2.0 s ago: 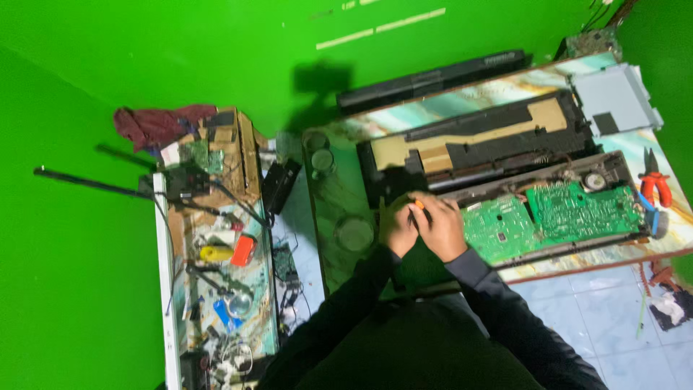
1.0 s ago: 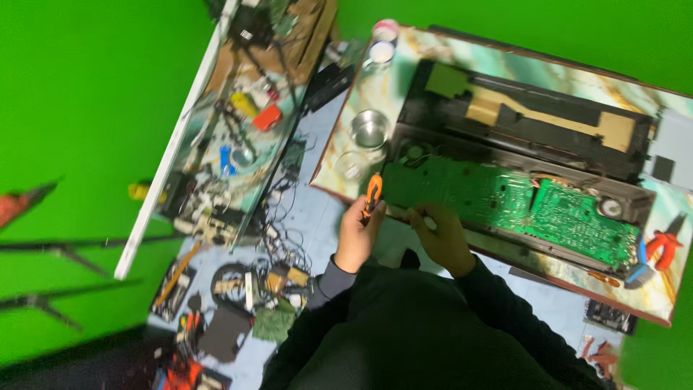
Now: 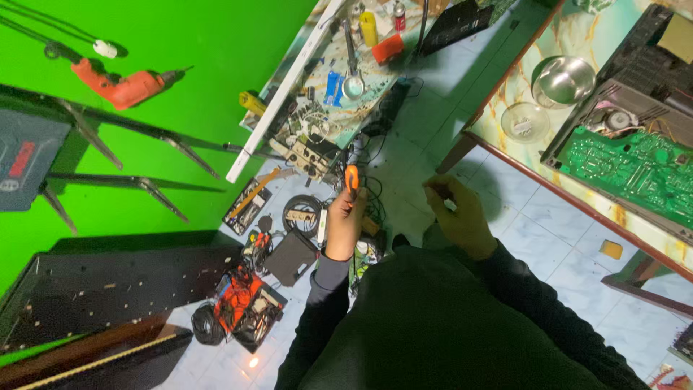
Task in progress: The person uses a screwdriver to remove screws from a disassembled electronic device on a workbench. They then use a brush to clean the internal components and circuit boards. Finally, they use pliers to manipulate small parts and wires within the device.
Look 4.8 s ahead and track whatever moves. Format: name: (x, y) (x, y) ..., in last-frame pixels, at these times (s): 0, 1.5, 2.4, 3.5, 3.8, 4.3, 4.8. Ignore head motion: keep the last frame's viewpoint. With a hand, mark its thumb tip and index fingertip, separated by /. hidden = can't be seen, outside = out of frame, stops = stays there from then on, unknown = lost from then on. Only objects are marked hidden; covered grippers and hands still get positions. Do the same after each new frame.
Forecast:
orange and black screwdriver: (352, 181) outside outside outside (653, 5) (640, 23) (627, 23)
left hand: (363, 196)/(365, 203) (528, 2)/(510, 11) outside outside outside/(624, 1) (631, 12)/(613, 21) (619, 13)/(604, 21)
right hand: (431, 193)/(428, 187) (559, 31)/(561, 35) (607, 15)/(603, 22) outside/(634, 1) (600, 9)/(603, 21) (566, 40)/(576, 55) (557, 53)/(569, 62)

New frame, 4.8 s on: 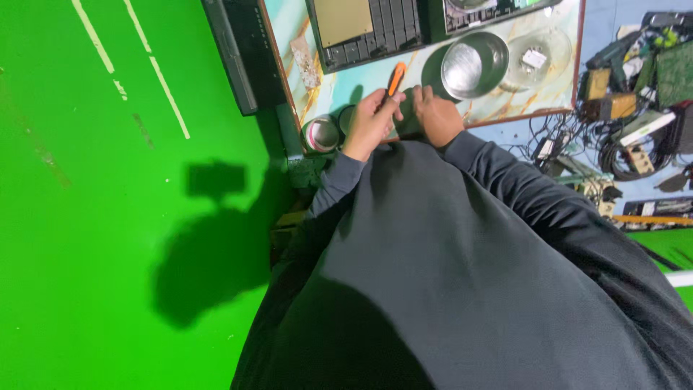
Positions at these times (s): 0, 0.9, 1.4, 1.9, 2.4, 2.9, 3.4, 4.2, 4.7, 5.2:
orange and black screwdriver: (395, 81) (396, 83) (390, 95) (408, 129) (413, 141) (522, 134) (588, 124) outside outside outside
left hand: (398, 98)/(404, 101) (398, 99)/(402, 102) (375, 89)/(396, 108) (397, 121)/(404, 124) (402, 129)/(406, 132) (466, 107)/(463, 107) (457, 73)/(457, 82) (483, 90)/(484, 81) (491, 93)/(492, 85) (490, 98)/(492, 90)
right hand: (421, 106)/(420, 89) (416, 99)/(418, 90) (412, 104)/(409, 90) (415, 131)/(417, 112) (411, 160)/(416, 138) (469, 142)/(475, 133) (521, 132)/(522, 125) (556, 95)/(561, 86) (558, 99)/(559, 91) (558, 100)/(562, 93)

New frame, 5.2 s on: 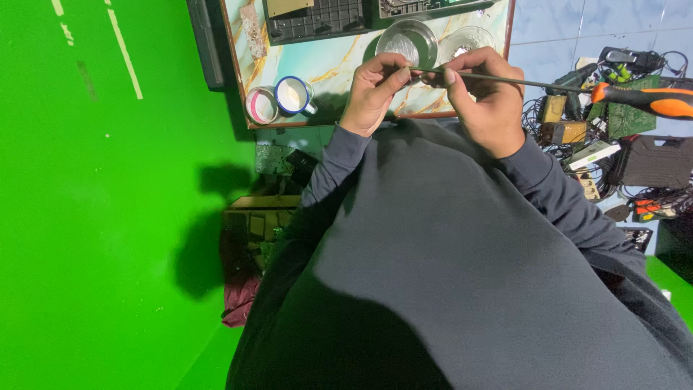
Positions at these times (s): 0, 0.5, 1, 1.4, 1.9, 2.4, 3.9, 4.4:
orange and black screwdriver: (602, 93) (577, 96) (560, 126) (545, 112) (517, 111) (516, 84) (447, 41) (417, 58)
left hand: (404, 74)/(407, 67) (396, 81)/(398, 71) (393, 65)/(400, 56) (392, 39)/(406, 40) (391, 15)/(404, 9) (380, 9)/outside (389, 26)/outside (371, 6)/outside
right hand: (447, 73)/(452, 68) (434, 79)/(439, 74) (426, 79)/(428, 65) (423, 56)/(425, 42) (416, 33)/(424, 22) (425, 8)/outside (400, 13)/outside (399, 16)/(398, 2)

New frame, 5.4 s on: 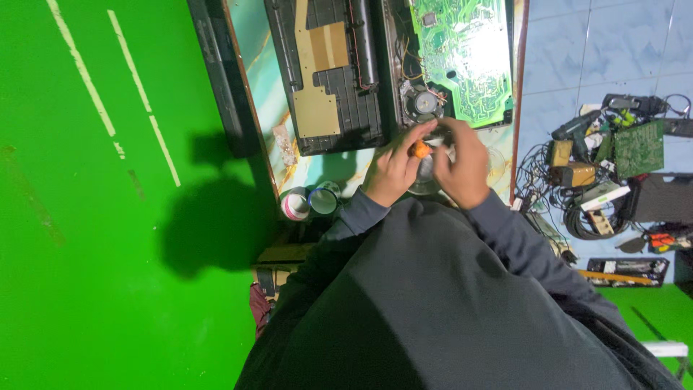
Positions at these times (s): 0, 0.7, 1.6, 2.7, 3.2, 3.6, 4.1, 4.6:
orange and black screwdriver: (420, 148) (416, 151) (415, 161) hidden hidden (396, 164) (393, 168) (402, 166)
left hand: (419, 151)/(426, 122) (418, 157)/(424, 142) (423, 158)/(421, 146) (417, 151)/(427, 129) (409, 156)/(415, 134) (406, 156)/(407, 136) (408, 157)/(416, 134) (407, 155)/(410, 134)
right hand: (441, 145)/(442, 119) (421, 160)/(423, 145) (420, 165)/(420, 148) (406, 184)/(399, 162) (413, 183)/(397, 166) (396, 175)/(396, 161) (406, 174)/(395, 166) (409, 171)/(400, 160)

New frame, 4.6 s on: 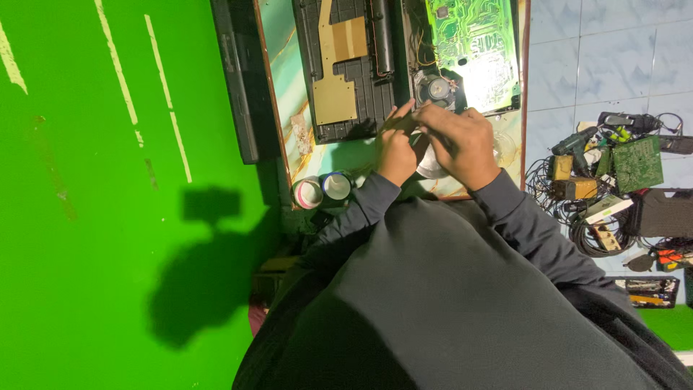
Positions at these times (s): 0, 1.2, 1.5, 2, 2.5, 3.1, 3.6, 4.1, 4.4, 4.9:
orange and black screwdriver: (420, 131) (428, 132) (430, 132) (415, 129) (415, 128) (420, 121) (432, 129) (428, 154) (425, 169) (373, 181)
left hand: (424, 128)/(427, 105) (434, 138)/(444, 111) (437, 131)/(447, 108) (429, 127)/(437, 109) (423, 127)/(437, 105) (416, 128)/(436, 109) (434, 135)/(444, 118) unknown
right hand: (429, 131)/(421, 116) (428, 136)/(426, 111) (418, 137)/(424, 119) (425, 128)/(422, 114) (421, 131)/(420, 115) (420, 130)/(429, 115) (469, 158)/(465, 149) (470, 172)/(468, 166) (456, 181)/(461, 183) (419, 194)/(423, 192)

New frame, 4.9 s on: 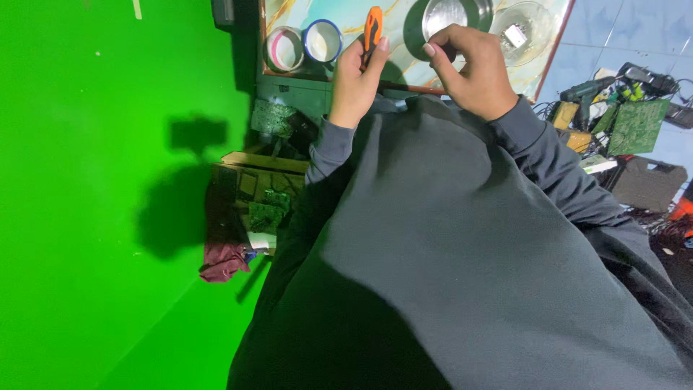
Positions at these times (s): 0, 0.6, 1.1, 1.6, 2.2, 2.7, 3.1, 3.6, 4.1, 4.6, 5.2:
orange and black screwdriver: (372, 32) (385, 24) (395, 22) (394, 16) (392, 18) (429, 51) (498, 62) (547, 68) (687, 17) outside outside
left hand: (384, 43)/(385, 51) (388, 38)/(380, 43) (398, 31)/(385, 40) (399, 24)/(385, 36) (380, 5)/(388, 31) (417, 38)/(424, 46) (479, 58)/(486, 54) (510, 67)/(502, 55) (537, 31)/(531, 34) (530, 48)/(531, 44) (513, 33)/(522, 17)
right hand: (428, 48)/(434, 47) (398, 64)/(400, 30) (396, 51)/(405, 28) (393, 54)/(403, 40) (401, 57)/(401, 42) (441, 49)/(440, 36) (516, 71)/(520, 49) (523, 89)/(530, 68) (583, 66)/(586, 54) (649, 44)/(642, 40) outside

